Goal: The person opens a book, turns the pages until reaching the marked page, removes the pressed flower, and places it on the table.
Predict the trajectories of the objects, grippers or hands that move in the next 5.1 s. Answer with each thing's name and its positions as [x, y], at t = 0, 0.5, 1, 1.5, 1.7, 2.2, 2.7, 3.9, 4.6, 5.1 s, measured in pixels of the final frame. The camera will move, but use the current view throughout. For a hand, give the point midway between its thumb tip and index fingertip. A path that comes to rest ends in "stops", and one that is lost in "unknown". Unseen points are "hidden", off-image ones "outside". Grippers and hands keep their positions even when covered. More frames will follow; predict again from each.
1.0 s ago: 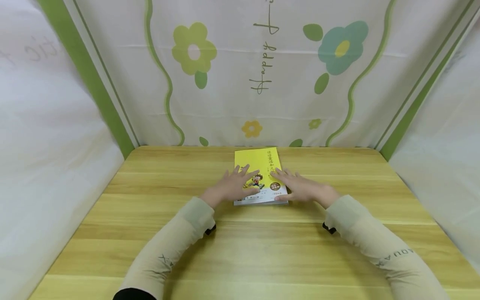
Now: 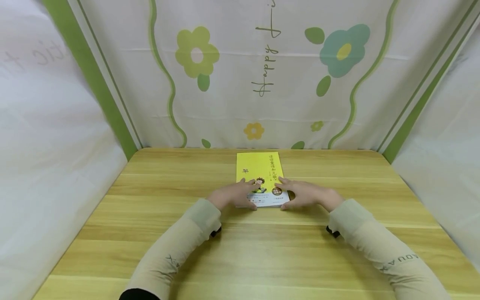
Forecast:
yellow-covered children's book: [261, 178] [261, 178] [261, 178] [260, 178] [260, 178] [260, 178] [260, 178] [255, 178] [247, 176] [241, 176]
left hand: [261, 197] [262, 197] [265, 195] [267, 196] [266, 195] [265, 189] [265, 180] [246, 162] [238, 170] [233, 173]
right hand: [279, 197] [278, 194] [276, 191] [276, 189] [275, 189] [283, 179] [277, 199] stops

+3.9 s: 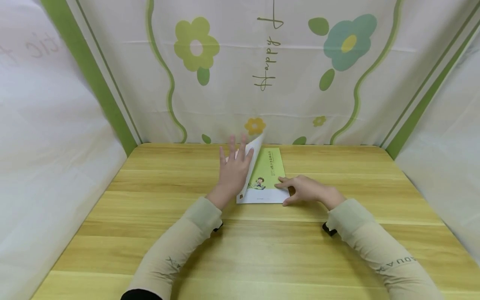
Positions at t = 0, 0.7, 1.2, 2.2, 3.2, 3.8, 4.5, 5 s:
yellow-covered children's book: [257, 174] [248, 173] [242, 173] stops
left hand: [247, 158] [238, 166] [234, 169] unknown
right hand: [279, 196] [280, 197] [280, 197] [282, 189] [276, 158] [257, 164] [238, 176] [227, 189]

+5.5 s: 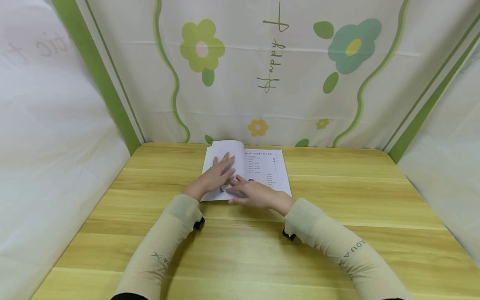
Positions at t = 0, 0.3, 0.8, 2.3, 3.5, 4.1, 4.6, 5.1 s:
right hand: [227, 198] [228, 197] [248, 193] [285, 191] [272, 165] [253, 176] [243, 183] [235, 190]

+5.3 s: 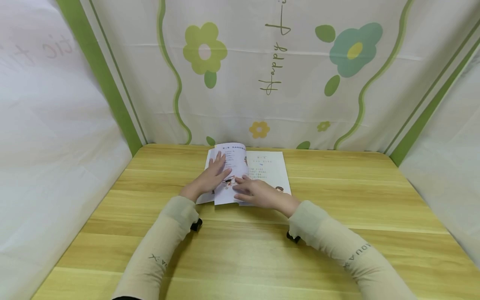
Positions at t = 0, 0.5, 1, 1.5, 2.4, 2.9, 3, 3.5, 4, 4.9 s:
left hand: [227, 162] [238, 171] [237, 170] [237, 171] [235, 177] [234, 178] unknown
right hand: [233, 193] [230, 197] [236, 195] [259, 199] [281, 200] [283, 195] [283, 193] [277, 177] [280, 163] [254, 174]

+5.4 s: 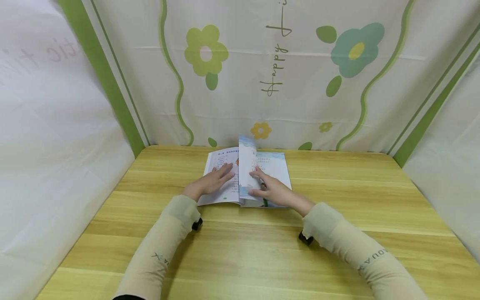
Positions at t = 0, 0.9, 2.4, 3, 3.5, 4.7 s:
left hand: [233, 169] [227, 162] [235, 171] [238, 178] [235, 180] unknown
right hand: [249, 182] [236, 193] [258, 197] [279, 201] [284, 200] [284, 170]

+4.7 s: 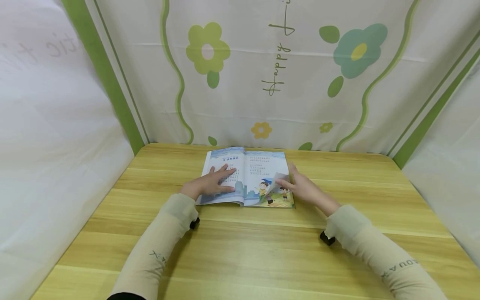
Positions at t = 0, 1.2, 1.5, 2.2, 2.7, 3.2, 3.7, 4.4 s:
right hand: [284, 170] [247, 182] [244, 182] [235, 186] [233, 188] [255, 191] [278, 201] [286, 200]

